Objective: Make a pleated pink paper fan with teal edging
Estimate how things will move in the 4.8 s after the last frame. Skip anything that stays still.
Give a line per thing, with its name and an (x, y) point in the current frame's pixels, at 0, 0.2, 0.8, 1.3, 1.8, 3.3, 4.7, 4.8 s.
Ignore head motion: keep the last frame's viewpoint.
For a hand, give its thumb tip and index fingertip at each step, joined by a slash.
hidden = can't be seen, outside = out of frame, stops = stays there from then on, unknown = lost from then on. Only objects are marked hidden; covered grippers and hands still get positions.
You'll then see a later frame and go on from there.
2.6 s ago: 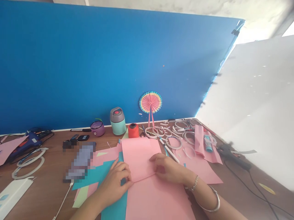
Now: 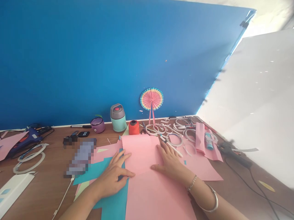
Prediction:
pink paper with teal edging: (139, 155) (139, 155) (139, 155) (139, 155) (142, 145) (150, 149) (137, 155) (137, 156)
left hand: (123, 175)/(135, 177) (130, 176)/(133, 178) (129, 174)/(131, 177) (122, 170)/(132, 173) (122, 168)/(119, 171) (142, 154)/(147, 155) (125, 174)/(127, 180) (126, 175)/(127, 181)
right hand: (153, 166)/(157, 146) (152, 167)/(157, 146) (155, 166)/(157, 146) (154, 171)/(153, 174) (150, 162)/(151, 166) (158, 165)/(157, 163) (157, 166)/(154, 172) (158, 167)/(155, 171)

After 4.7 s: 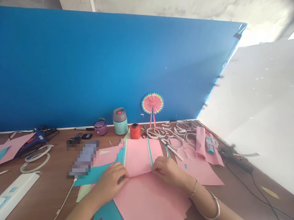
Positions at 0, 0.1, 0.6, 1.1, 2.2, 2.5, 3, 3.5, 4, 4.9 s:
left hand: (126, 176)/(128, 182) (127, 177)/(128, 183) (123, 170)/(127, 171) (126, 185)/(125, 190) (127, 184)/(122, 189) (127, 186)/(124, 190) (124, 178)/(122, 184) (123, 178)/(122, 184) (122, 183)/(140, 178) (112, 176)/(123, 181)
right hand: (158, 169)/(155, 174) (158, 170)/(155, 174) (157, 162)/(156, 167) (162, 177)/(158, 181) (161, 174)/(162, 177) (161, 173)/(162, 176) (159, 171)/(161, 174) (158, 172)/(161, 174) (158, 171)/(152, 170) (158, 172)/(157, 179)

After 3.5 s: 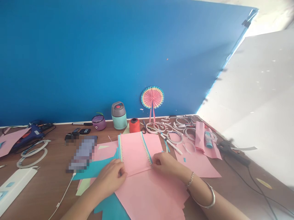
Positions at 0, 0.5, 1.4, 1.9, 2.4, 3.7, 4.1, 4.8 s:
pink paper with teal edging: (135, 155) (134, 154) (134, 155) (132, 143) (149, 151) (135, 149) stops
left hand: (123, 172)/(121, 178) (121, 176)/(140, 172) (112, 170)/(123, 175) (133, 171)/(134, 158) (127, 161)/(130, 159) (125, 167)/(124, 172) (118, 169)/(121, 172) (121, 163)/(118, 170)
right hand: (158, 166)/(161, 167) (157, 165)/(151, 164) (157, 166)/(156, 173) (150, 165)/(144, 167) (147, 172)/(137, 169) (155, 162)/(155, 168) (154, 160)/(157, 166) (155, 160)/(157, 163)

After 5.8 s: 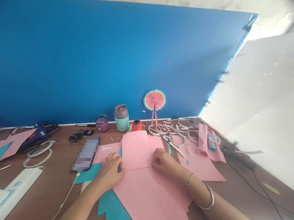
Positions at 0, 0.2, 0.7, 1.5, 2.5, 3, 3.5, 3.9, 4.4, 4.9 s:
pink paper with teal edging: (137, 150) (137, 150) (136, 150) (137, 151) (125, 146) (137, 153) (137, 149) (138, 155) stops
large plain pink sheet: (150, 193) (150, 193) (150, 193) (150, 193) (150, 193) (150, 193) (156, 189) (172, 195) stops
left hand: (121, 168)/(123, 169) (120, 170)/(135, 161) (126, 170)/(136, 169) (114, 172)/(126, 176) (124, 158)/(126, 166) (128, 166)/(136, 161) (128, 162)/(132, 162) (136, 169)/(140, 171) (130, 175)/(128, 179) (127, 169)/(123, 174)
right hand: (158, 163)/(159, 165) (158, 163)/(154, 164) (152, 167)/(142, 169) (158, 166)/(156, 172) (150, 176)/(143, 176) (151, 169)/(150, 165) (158, 160)/(158, 164) (155, 168)/(150, 162) (155, 171)/(150, 175) (156, 166)/(156, 170)

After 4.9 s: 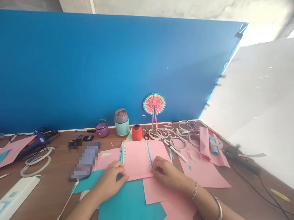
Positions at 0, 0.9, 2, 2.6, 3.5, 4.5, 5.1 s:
pink paper with teal edging: (136, 160) (136, 159) (136, 160) (140, 153) hidden (136, 160) (136, 160)
left hand: (127, 176)/(124, 182) (123, 180)/(138, 175) (124, 177)/(128, 179) (120, 166)/(121, 172) unknown
right hand: (158, 172)/(158, 177) (159, 174)/(149, 171) (158, 178)/(154, 185) (159, 169)/(150, 171) (155, 170)/(151, 173) (156, 174)/(153, 177) (153, 168)/(158, 172)

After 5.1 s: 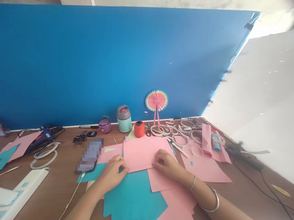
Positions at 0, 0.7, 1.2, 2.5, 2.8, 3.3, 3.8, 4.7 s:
pink paper with teal edging: (139, 155) (139, 156) (139, 156) (138, 154) (139, 146) (131, 151) (133, 152) (140, 150)
left hand: (127, 168)/(125, 173) (127, 168)/(131, 171) (126, 171)/(129, 174) (118, 162)/(128, 160) (135, 168)/(139, 170) (125, 165)/(134, 151) (137, 168)/(138, 165) (131, 161)/(131, 163)
right hand: (155, 163)/(160, 167) (156, 164)/(160, 166) (157, 165)/(160, 167) (157, 165)/(151, 168) (156, 163)/(149, 163) (154, 171)/(147, 163) (153, 160)/(152, 164) (157, 159)/(154, 162)

